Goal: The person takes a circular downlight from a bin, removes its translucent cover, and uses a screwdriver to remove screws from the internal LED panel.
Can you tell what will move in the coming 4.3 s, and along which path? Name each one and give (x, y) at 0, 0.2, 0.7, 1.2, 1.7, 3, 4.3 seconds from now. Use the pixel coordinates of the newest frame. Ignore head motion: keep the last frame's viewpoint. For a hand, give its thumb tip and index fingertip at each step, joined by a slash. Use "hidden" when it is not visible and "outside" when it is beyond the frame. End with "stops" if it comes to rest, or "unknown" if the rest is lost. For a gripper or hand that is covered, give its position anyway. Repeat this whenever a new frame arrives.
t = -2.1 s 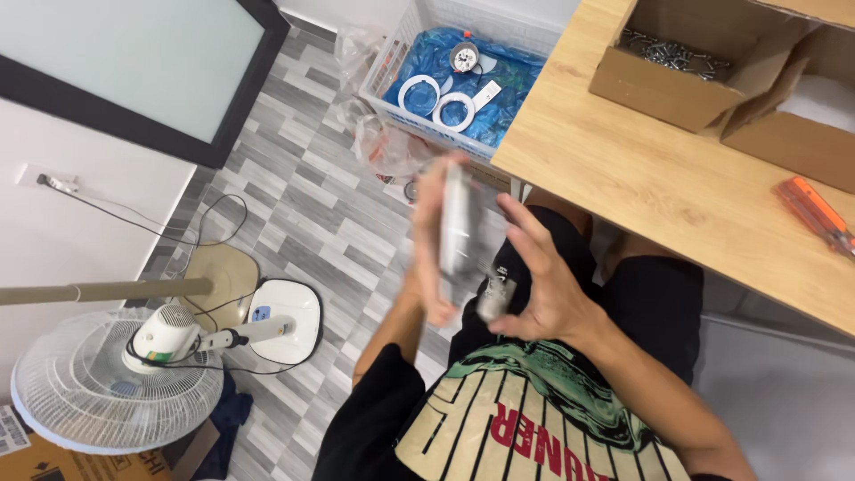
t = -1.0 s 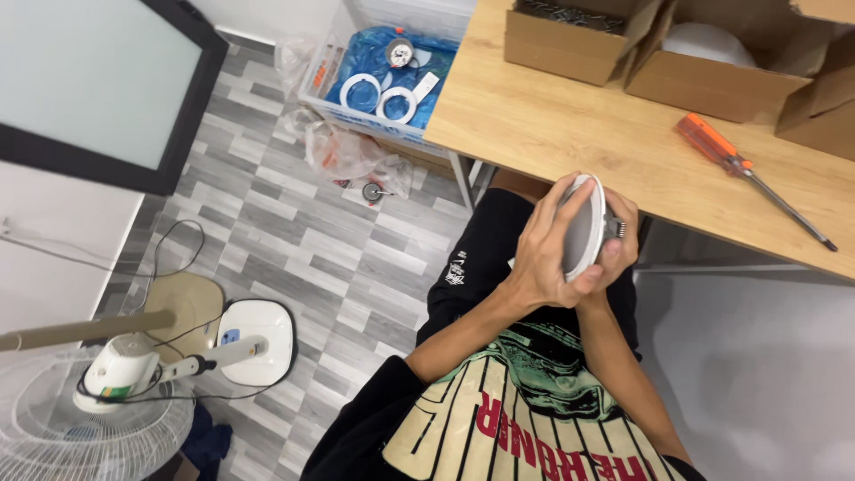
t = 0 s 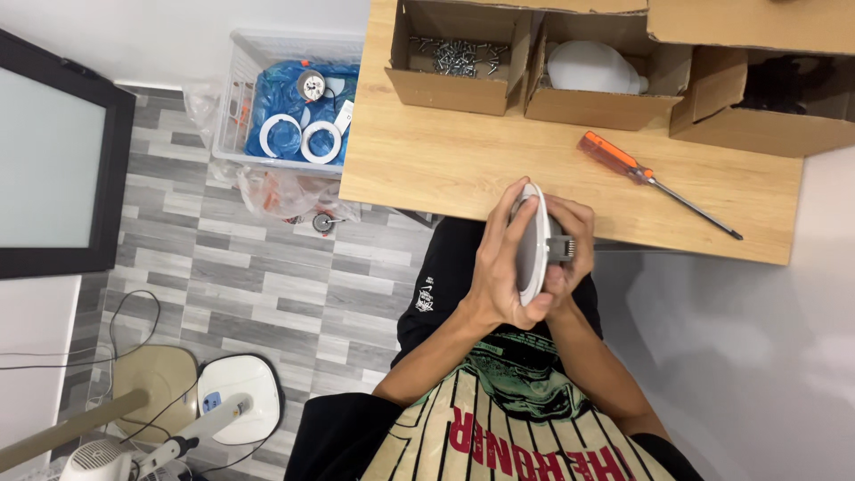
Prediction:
gray LED downlight housing: (553, 247) (551, 237) (547, 225) (540, 216) (555, 210) (569, 219) (552, 214)
white trim ring: (533, 244) (535, 237) (529, 228) (523, 217) (533, 222) (543, 217) (526, 216)
translucent diffuser disc: (526, 249) (527, 240) (523, 233) (525, 230) (527, 228) (533, 223) hidden
left hand: (554, 316)/(536, 206) (551, 290)/(535, 192) (561, 315)/(524, 185) (525, 259)/(522, 175) (567, 298)/(546, 189) (582, 274)/(553, 171) (565, 300)/(533, 173)
right hand: (552, 282)/(549, 210) (550, 273)/(553, 206) (559, 246)/(545, 192) (532, 267)/(543, 188) (563, 233)/(538, 178) (568, 276)/(569, 191) (554, 253)/(546, 181)

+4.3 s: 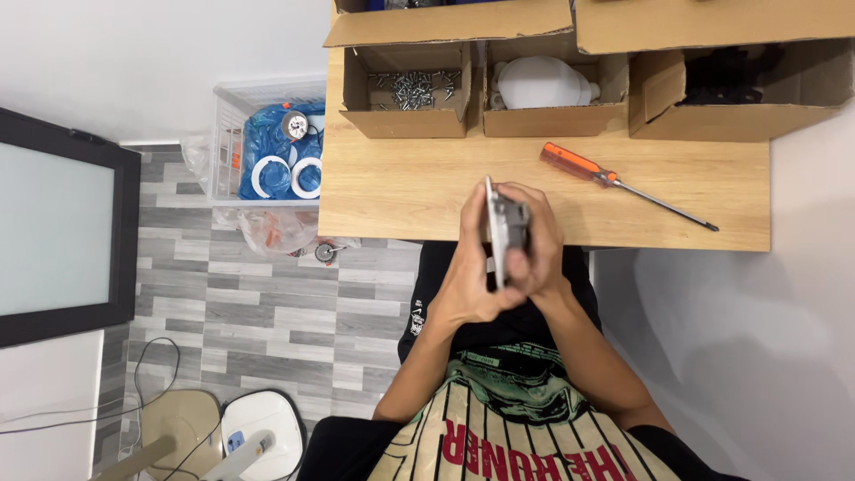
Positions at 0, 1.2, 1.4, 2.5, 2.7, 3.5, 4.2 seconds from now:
gray LED downlight housing: (512, 230) (507, 213) (515, 211) (542, 212) (541, 217) (526, 203) (528, 202)
white trim ring: (493, 232) (486, 216) (471, 209) (417, 190) stops
translucent diffuser disc: hidden hidden (468, 207) (415, 190) stops
orange-handled screwdriver: (616, 182) (616, 182) (616, 182) (616, 182) (616, 182) (641, 184) (671, 183)
left hand: (529, 315)/(488, 192) (508, 266)/(485, 176) (481, 236)/(468, 190) (511, 266)/(435, 187) (569, 284)/(512, 180) (550, 244)/(504, 175) (550, 243)/(507, 175)
right hand: (517, 268)/(506, 197) (515, 240)/(509, 178) (532, 221)/(515, 169) (598, 190)/(525, 174) (595, 188)/(540, 174) (610, 183)/(621, 158) (697, 185)/(769, 161)

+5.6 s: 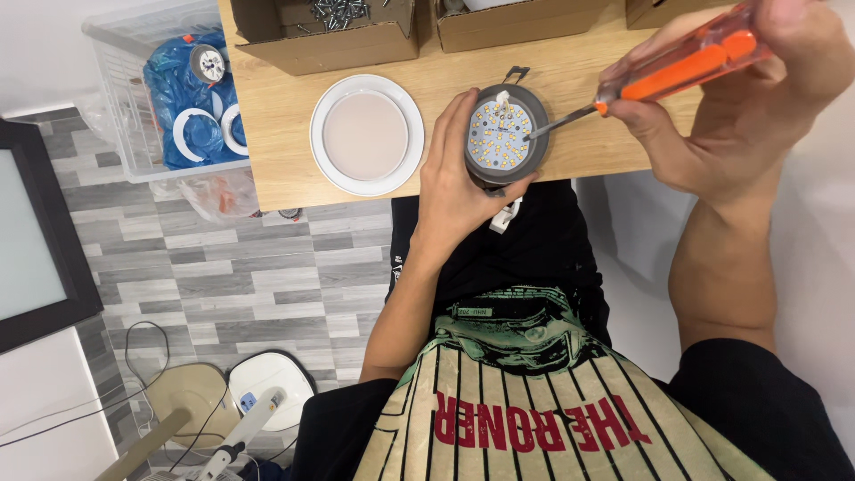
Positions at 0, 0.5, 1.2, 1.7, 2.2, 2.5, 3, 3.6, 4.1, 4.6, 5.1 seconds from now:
orange-handled screwdriver: (617, 102) (618, 103) (623, 105) (616, 112) (620, 125) (607, 129) (598, 135) (569, 142) (579, 142) (579, 151) (576, 134)
right hand: (610, 107)/(767, 25) (678, 98)/(803, 12) (640, 102)/(779, 8) (622, 127)/(780, 20) (638, 131)/(830, 58) (626, 131)/(795, 54) (620, 143)/(761, 75) (604, 151)/(692, 83) (626, 152)/(697, 94) (559, 187)/(681, 123) (580, 169)/(721, 69)

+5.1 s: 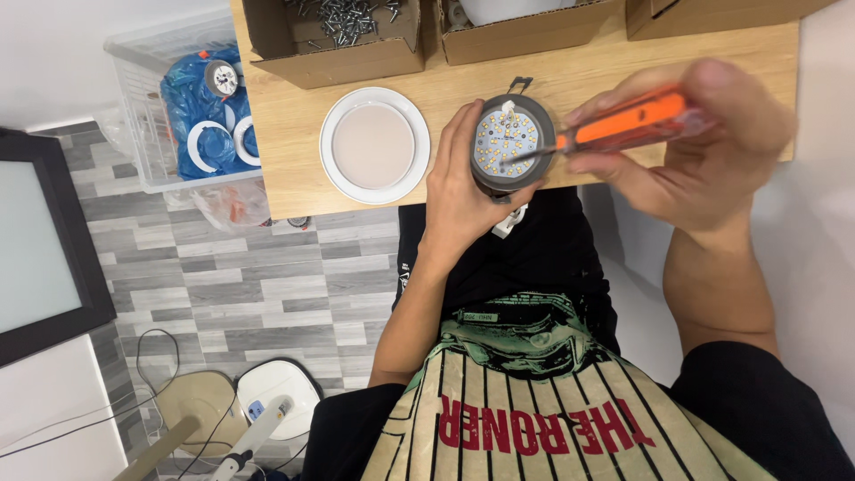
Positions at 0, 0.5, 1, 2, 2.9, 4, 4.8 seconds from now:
orange-handled screwdriver: (572, 140) (585, 108) (584, 108) (573, 119) (525, 96) (525, 92) (624, 47)
right hand: (577, 174)/(703, 77) (608, 113)/(758, 29) (606, 117)/(755, 25) (595, 139)/(727, 42) (484, 104)/(566, 23) (495, 132)/(565, 6) (663, 29)/outside

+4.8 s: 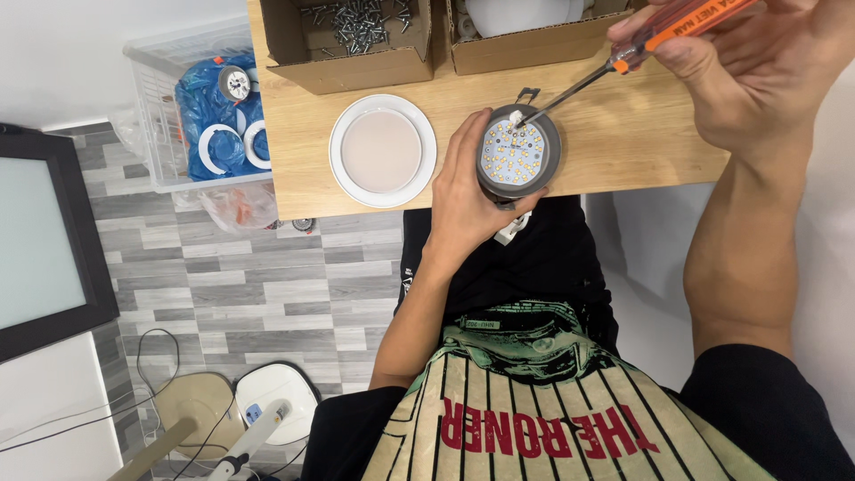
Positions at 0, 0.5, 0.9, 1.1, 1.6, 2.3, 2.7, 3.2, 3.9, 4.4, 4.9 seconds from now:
gray LED downlight housing: (518, 152) (518, 152) (517, 151) (517, 151) (518, 151) (517, 149) (514, 148) (511, 169) outside outside outside
orange-handled screwdriver: (628, 57) (608, 65) (586, 75) (596, 76) (586, 69) (569, 90) (651, 89) (688, 175) (634, 152) (639, 162) (648, 145)
left hand: (546, 197)/(490, 120) (546, 197)/(491, 120) (545, 195)/(488, 119) (544, 194)/(489, 119) (545, 195)/(490, 118) (545, 195)/(488, 119) (542, 192)/(486, 117) (540, 226)/(480, 136) outside unknown
right hand: (666, 41)/outside (635, 55)/outside (567, 74)/(631, 6) (569, 43)/(630, 4) (563, 63)/(631, 17) (547, 42)/(601, 24) (699, 0)/outside (777, 48)/(695, 120) (587, 80)/(600, 108) (575, 102)/(606, 130) (574, 111)/(604, 134)

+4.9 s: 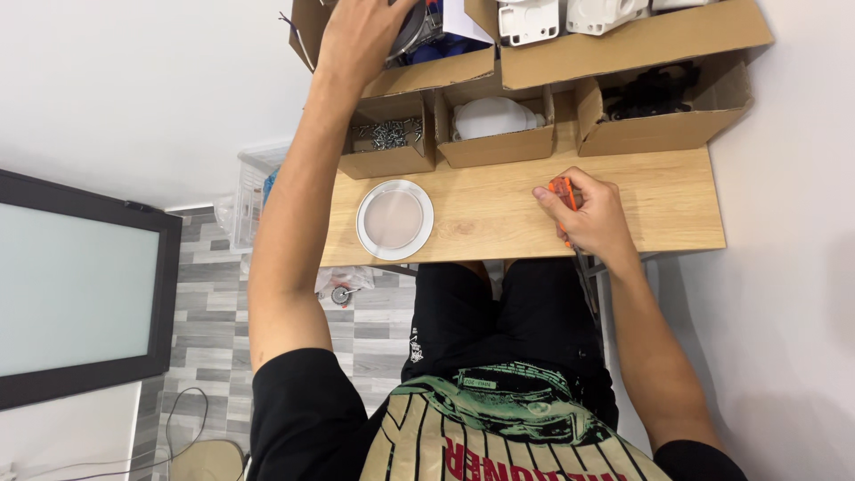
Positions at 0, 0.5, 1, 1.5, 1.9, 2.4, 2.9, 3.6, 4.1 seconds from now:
white trim ring: (394, 219) (394, 219) (404, 222) (457, 233) (521, 225) (540, 235) (551, 235) (521, 218) (528, 194)
translucent diffuser disc: (393, 219) (393, 219) (404, 222) (450, 236) (502, 229) (493, 133) (486, 123) stops
orange-handled screwdriver: (568, 214) (576, 196) (601, 196) (588, 201) stops
left hand: (372, 36)/outside (374, 141)/(374, 116) (433, 248)/(395, 202) (485, 278)/(443, 215) (534, 265)/(509, 207) (522, 169)/(507, 119) (510, 169)/(493, 127) (491, 241)/(503, 232) (462, 235)/(465, 187)
right hand: (538, 198)/(564, 216) (549, 185)/(573, 176) (533, 199)/(534, 182) (523, 228)/(512, 193) (553, 216)/(530, 202) (587, 223)/(550, 218) (598, 222)/(559, 217) (610, 215)/(556, 192) (568, 217)/(573, 185)

